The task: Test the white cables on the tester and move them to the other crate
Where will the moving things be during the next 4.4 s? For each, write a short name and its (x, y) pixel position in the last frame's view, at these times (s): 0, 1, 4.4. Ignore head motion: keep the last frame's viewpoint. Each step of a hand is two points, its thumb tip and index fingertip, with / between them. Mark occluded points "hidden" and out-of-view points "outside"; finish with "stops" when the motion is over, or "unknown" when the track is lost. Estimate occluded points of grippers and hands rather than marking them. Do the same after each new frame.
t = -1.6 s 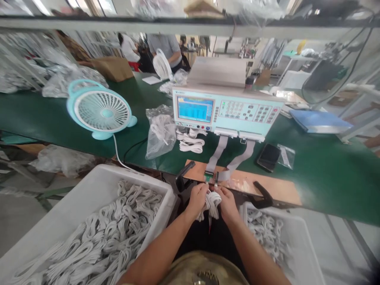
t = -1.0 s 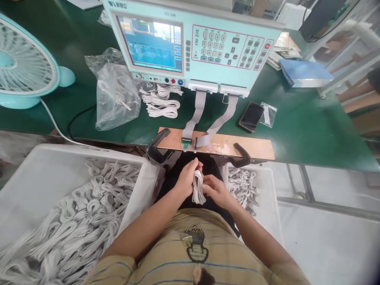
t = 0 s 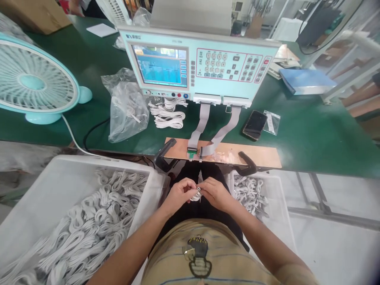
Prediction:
coiled white cable: (196, 194) (200, 181) (193, 178)
left hand: (198, 192)/(196, 193) (194, 173)/(193, 180) (32, 211)/(12, 228)
right hand: (202, 191)/(196, 189) (199, 166)/(196, 169) (197, 164)/(195, 165)

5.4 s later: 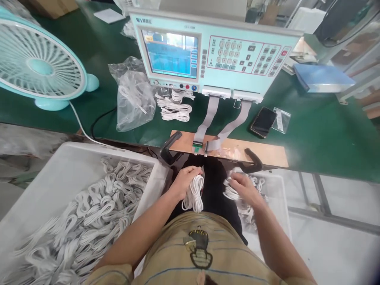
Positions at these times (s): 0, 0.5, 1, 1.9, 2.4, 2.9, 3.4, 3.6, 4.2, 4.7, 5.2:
coiled white cable: (197, 192) (219, 188) (219, 186) (204, 177) (204, 174) (202, 172) (202, 172) (201, 172) (201, 172) hidden hidden
coiled white cable: (188, 199) hidden hidden (194, 192) (190, 185) (187, 180) (188, 184) (188, 182) (189, 183) (205, 189) (217, 184)
left hand: (201, 169)/(201, 174) (208, 179)/(209, 174) (209, 198)/(214, 196) (201, 169)/(200, 173) (197, 164)/(194, 173) (197, 158)/(197, 166) (197, 156)/(198, 163) (198, 155)/(198, 164) (198, 154)/(197, 163) (201, 163)/(203, 170) (213, 186)/(218, 180)
right hand: (227, 181)/(232, 187) (220, 183)/(219, 172) (219, 181)/(218, 171) (208, 166)/(207, 171) (205, 159)/(204, 163) (204, 158)/(203, 162) (204, 157)/(201, 158) (204, 157)/(200, 157) (203, 157)/(201, 161) (236, 187)/(238, 183) (217, 187)/(216, 177)

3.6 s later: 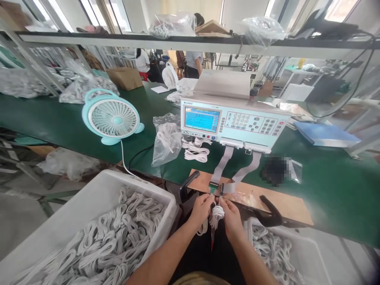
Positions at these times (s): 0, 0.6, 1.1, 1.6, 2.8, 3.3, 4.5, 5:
coiled white cable: (203, 226) (204, 227) (221, 237) (233, 234) (219, 216) (220, 216) (213, 217) (214, 216)
left hand: (214, 196)/(213, 206) (214, 196)/(213, 205) (218, 206)/(219, 213) (230, 236)/(234, 228) (215, 204)/(215, 205) (215, 201)/(216, 208) (205, 203)/(206, 206) outside/(110, 275)
right hand: (221, 200)/(216, 199) (220, 200)/(217, 203) (255, 241)/(256, 236) (233, 238)/(232, 224) (220, 201)/(218, 205) (220, 198)/(218, 200) unknown

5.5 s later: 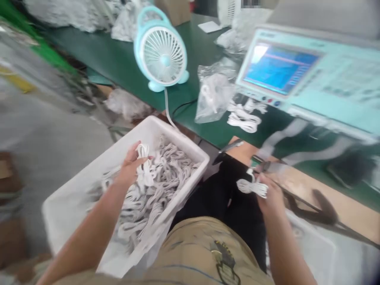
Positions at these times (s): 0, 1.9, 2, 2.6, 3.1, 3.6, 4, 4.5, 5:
coiled white cable: (144, 162) (256, 213) (255, 211) (262, 198) (257, 190) (260, 191) (258, 191) stops
coiled white cable: (144, 176) hidden (248, 202) (248, 206) (239, 195) (238, 187) (243, 189) (240, 190) (241, 194)
right hand: (260, 175)/(256, 177) (262, 213)/(259, 211) (261, 210)/(260, 209) (274, 191)/(267, 191) (266, 182)/(261, 184) (266, 179)/(262, 181) (266, 179)/(262, 180) (267, 176)/(259, 175) (266, 177)/(260, 179)

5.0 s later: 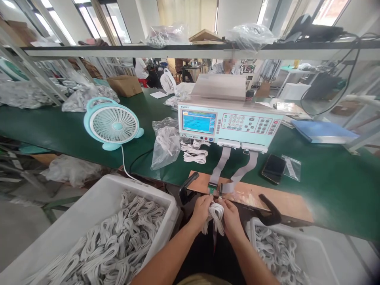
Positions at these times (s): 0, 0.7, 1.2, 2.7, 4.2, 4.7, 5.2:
coiled white cable: (206, 226) (230, 243) (220, 242) (219, 214) hidden (220, 213) (218, 214)
left hand: (212, 195)/(212, 205) (226, 209)/(225, 222) (219, 221)/(220, 225) (212, 200)/(213, 207) (138, 256)/(136, 248) (142, 254)/(135, 254) (114, 219)/(116, 212)
right hand: (218, 199)/(217, 203) (238, 238)/(232, 237) (225, 237)/(223, 234) (220, 198)/(218, 203) unknown

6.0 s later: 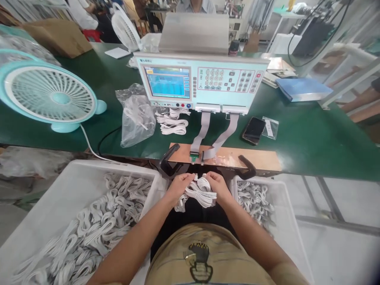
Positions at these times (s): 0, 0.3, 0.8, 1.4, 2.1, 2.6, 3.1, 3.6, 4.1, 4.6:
coiled white cable: (199, 196) (209, 203) (204, 198) (201, 182) (200, 183) (197, 181) (196, 180) (196, 180) (202, 190) hidden
coiled white cable: (180, 203) (191, 210) (183, 201) (186, 195) (180, 192) (187, 187) (189, 190) (191, 193) (193, 196) (205, 198)
left hand: (195, 174)/(195, 181) (204, 182)/(204, 190) (199, 182)/(200, 180) (197, 172)/(196, 178) (194, 173)/(191, 182) (194, 167)/(193, 175) (193, 165)/(194, 173) (195, 163)/(195, 172) (195, 170)/(198, 176) (202, 170)/(203, 178)
right hand: (207, 175)/(209, 182) (236, 199)/(231, 192) (205, 191)/(203, 196) (201, 169)/(200, 175) (200, 167)/(199, 171) (200, 166)/(199, 170) (200, 165)/(197, 169) (200, 165)/(197, 167) (207, 174)/(209, 182) (208, 197)/(206, 193)

